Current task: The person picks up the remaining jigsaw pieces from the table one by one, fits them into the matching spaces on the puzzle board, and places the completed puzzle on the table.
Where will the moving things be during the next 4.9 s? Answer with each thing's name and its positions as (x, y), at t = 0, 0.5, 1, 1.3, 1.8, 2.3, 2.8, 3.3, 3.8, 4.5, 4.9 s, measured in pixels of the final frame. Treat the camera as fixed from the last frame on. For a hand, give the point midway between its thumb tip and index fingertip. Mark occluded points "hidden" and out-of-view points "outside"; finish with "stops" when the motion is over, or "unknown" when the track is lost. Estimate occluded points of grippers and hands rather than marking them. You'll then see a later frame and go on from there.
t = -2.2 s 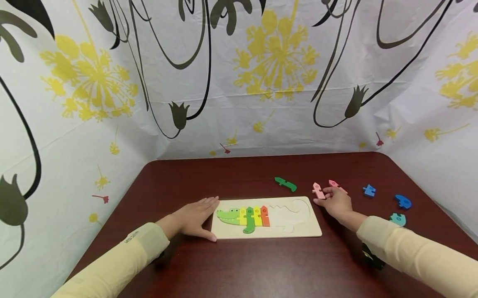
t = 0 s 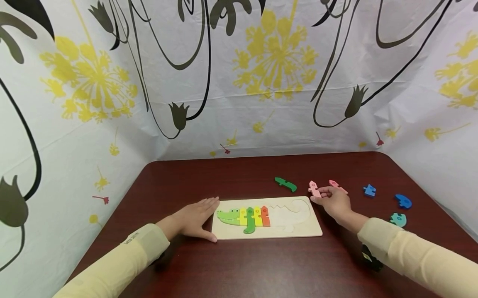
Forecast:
light pink puzzle piece: (314, 190) (310, 188) (302, 193) (298, 196) (292, 200) (284, 206) (276, 210) (274, 212) stops
right hand: (320, 195) (315, 194) (308, 199) (304, 203) (297, 208) (289, 213) (282, 218) (280, 219) (279, 220) stops

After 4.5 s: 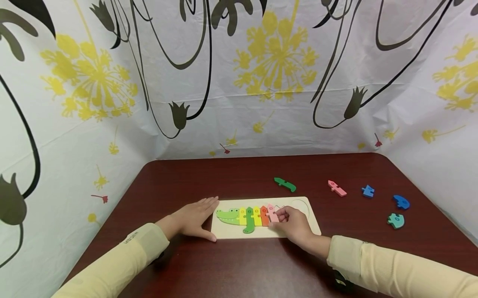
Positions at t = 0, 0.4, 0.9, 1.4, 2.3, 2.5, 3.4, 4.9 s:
right hand: (277, 222) (277, 222) (276, 222) (276, 223) (276, 220) (276, 219) (284, 207) (328, 186)

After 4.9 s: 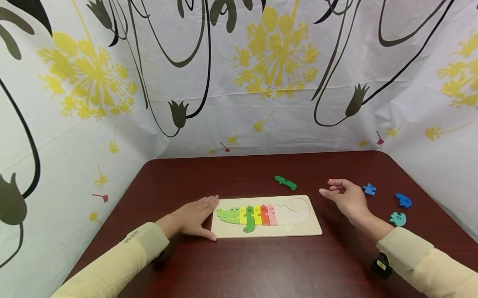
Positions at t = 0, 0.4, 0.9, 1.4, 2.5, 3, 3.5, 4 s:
right hand: (329, 185) (339, 184) (348, 184) (351, 186) (347, 192) stops

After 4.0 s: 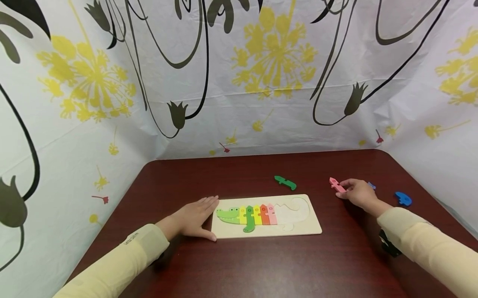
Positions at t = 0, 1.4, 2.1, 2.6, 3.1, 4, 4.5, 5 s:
darker pink puzzle piece: (337, 185) (337, 185) (329, 181) (319, 184) (307, 191) (295, 202) (290, 207) (284, 210)
right hand: (344, 190) (341, 188) (334, 185) (324, 187) (313, 197) (300, 208) (295, 214) (289, 217)

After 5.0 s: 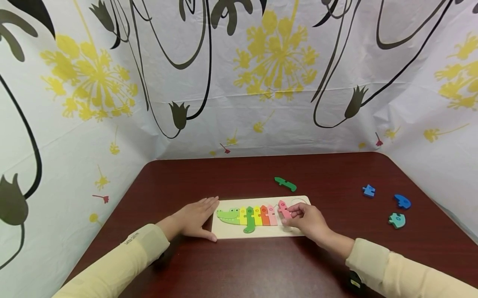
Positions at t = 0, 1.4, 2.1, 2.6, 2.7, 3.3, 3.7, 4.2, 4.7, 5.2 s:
right hand: (289, 218) (285, 221) (285, 221) (284, 222) (284, 222) (283, 222) (283, 222) (285, 220) (289, 210) (294, 195)

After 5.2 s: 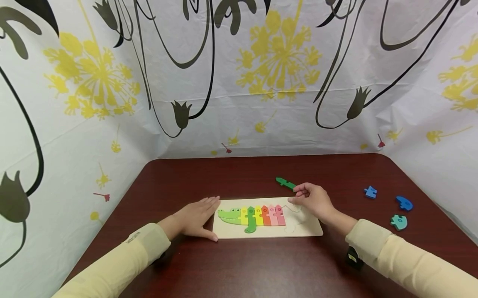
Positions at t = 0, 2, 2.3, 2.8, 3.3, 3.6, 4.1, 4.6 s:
right hand: (296, 196) (298, 184) stops

